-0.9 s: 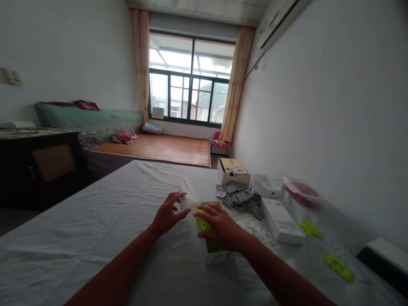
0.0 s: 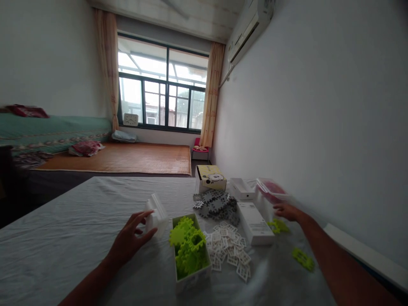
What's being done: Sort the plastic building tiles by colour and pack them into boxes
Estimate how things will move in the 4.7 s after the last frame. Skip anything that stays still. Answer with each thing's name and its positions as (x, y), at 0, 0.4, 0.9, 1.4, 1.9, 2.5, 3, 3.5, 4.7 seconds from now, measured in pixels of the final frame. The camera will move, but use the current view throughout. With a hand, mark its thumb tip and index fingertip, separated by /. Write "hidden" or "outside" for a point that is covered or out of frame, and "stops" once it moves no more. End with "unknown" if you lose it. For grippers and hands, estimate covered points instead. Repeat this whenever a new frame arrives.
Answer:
white moulded plastic insert: (155, 216) (156, 217) (160, 217) (154, 218) (152, 221) (151, 218) (150, 217) (151, 217) (197, 246)
green gear tile: (279, 227) (279, 228) (282, 235) (285, 218) (191, 249) hidden hidden hidden hidden
flat green tile: (303, 259) (303, 259) (306, 258) (288, 221) (192, 250) hidden hidden hidden hidden
left hand: (154, 229)/(153, 213) (155, 230)/(153, 214) (157, 231)/(155, 214) (155, 232)/(155, 214) (153, 234)/(155, 215) (152, 234)/(153, 214) (151, 232)/(152, 213) (151, 232)/(152, 213) (199, 265)/(206, 235)
right hand: (273, 214)/(271, 210) (278, 229)/(276, 223) (302, 259)/(298, 246) (274, 215)/(277, 212) (191, 233)/(193, 227) (168, 250)/(165, 247) outside (200, 229)/(197, 220) (216, 223)/(210, 219)

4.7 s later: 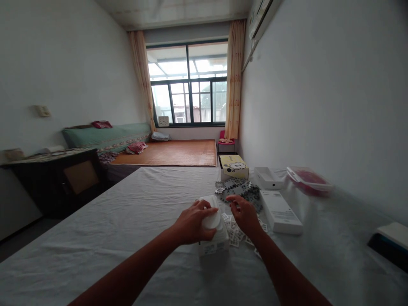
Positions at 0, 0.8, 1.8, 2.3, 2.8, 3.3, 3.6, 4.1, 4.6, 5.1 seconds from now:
small white open box: (214, 241) (200, 232) (313, 207) (321, 214) stops
white moulded plastic insert: (211, 217) (205, 216) (311, 195) (321, 201) stops
white phone box lid: (280, 212) (280, 212) (280, 212) (282, 202) (282, 211) stops
white phone box tray: (268, 178) (268, 178) (268, 178) (268, 178) (268, 178) (266, 173) (237, 180) (191, 230) stops
handful of white square tiles: (235, 229) (235, 229) (235, 229) (235, 229) (235, 229) (235, 229) (235, 229) (235, 229) (235, 223) (236, 219)
left hand: (214, 233)/(221, 211) (184, 201)/(187, 200) (187, 203)/(189, 201) (185, 205)/(189, 206) (186, 208)/(192, 209) (184, 209)/(191, 209) (181, 201)/(187, 200) (179, 198)/(184, 198) (184, 204)/(189, 202) (184, 204)/(190, 203)
right hand: (232, 203)/(226, 199) (207, 247)/(217, 207) (302, 208)/(313, 191) (289, 207)/(290, 197) (276, 195)/(280, 184) (270, 177)/(269, 179) (241, 200)/(240, 201) (215, 226)/(217, 209) (226, 233)/(227, 217) (235, 224)/(232, 215)

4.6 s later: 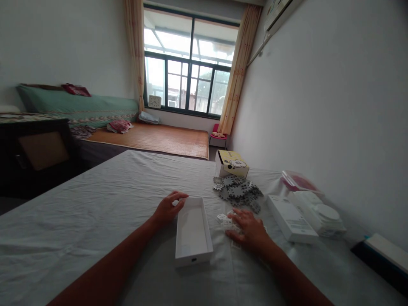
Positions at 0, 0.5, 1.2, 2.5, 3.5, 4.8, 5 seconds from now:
handful of white square tiles: (238, 224) (238, 219) (231, 189) (191, 236) stops
handful of white square tiles: hidden hidden (251, 239) (232, 220) (244, 232) (191, 221) (194, 226)
right hand: (229, 235)/(228, 217) (236, 225)/(233, 215) (225, 195)/(225, 190) (220, 224)/(222, 210) (238, 236)/(240, 229) (180, 232)/(185, 196) (219, 210)/(216, 198)

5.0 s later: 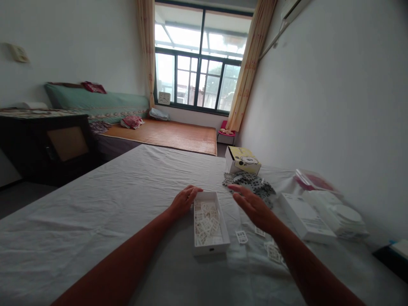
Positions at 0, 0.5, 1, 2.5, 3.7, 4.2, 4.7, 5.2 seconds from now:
white phone box lid: (307, 217) (307, 217) (307, 217) (307, 217) (307, 217) (307, 217) (307, 217) (300, 202)
few white square tiles: (261, 231) (265, 235) (256, 231) (263, 248) (238, 215) (211, 226) stops
white square tile: (274, 253) (274, 253) (274, 253) (274, 253) (274, 253) (286, 266) (213, 226) (213, 226)
left hand: (197, 190)/(204, 192) (198, 190)/(204, 192) (199, 190)/(204, 192) (198, 190)/(204, 192) (199, 190)/(205, 192) (200, 191)/(204, 192) (204, 195)/(204, 194) (207, 198)/(206, 196)
right hand: (234, 203)/(230, 191) (269, 254)/(258, 217) (256, 241)/(253, 229) (271, 253)/(261, 243) (231, 226)/(233, 217) (296, 280)/(287, 264) (247, 219)/(247, 197) (308, 213)/(305, 203)

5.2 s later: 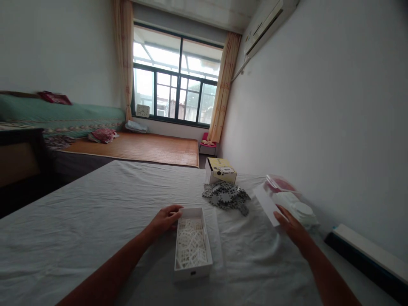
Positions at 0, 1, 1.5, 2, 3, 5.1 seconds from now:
white phone box lid: (269, 205) (207, 233) (209, 235) (212, 233) (254, 177) (258, 184)
white phone box tray: (193, 242) (201, 260) (206, 264) (209, 254) (253, 187) (259, 191)
white cardboard box with brown interior: (220, 176) (220, 176) (220, 176) (220, 176) (220, 176) (165, 221)
left hand: (185, 211)/(185, 210) (188, 211)/(190, 218) (188, 212)/(190, 218) (187, 209)/(188, 216) (188, 209)/(188, 217) (144, 198)/(148, 188)
right hand: (275, 213)/(273, 205) (210, 256)/(212, 231) (211, 270)/(225, 226) (220, 270)/(239, 228) (252, 185)/(264, 176) unknown

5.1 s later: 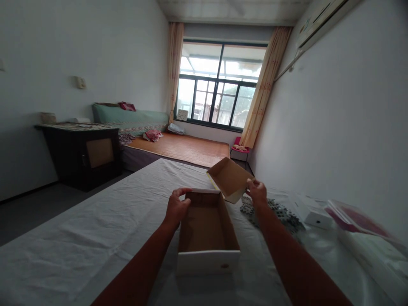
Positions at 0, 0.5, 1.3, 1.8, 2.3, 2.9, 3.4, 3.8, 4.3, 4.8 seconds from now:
white cardboard box with brown interior: (207, 231) (192, 229) (192, 229) (192, 229) (192, 229) (192, 229) (192, 229) (235, 238) (237, 238) (237, 235)
large bunch of grey gear tiles: (274, 214) (274, 214) (274, 213) (281, 214) (289, 210) (201, 226) (232, 233) stops
small bunch of grey gear tiles: hidden hidden hidden hidden (351, 261) (351, 261) (285, 260) (275, 235) (279, 218) (252, 194)
left hand: (187, 200)/(190, 190) (177, 177)/(174, 165) (261, 231)/(255, 195) (268, 228)/(269, 196) unknown

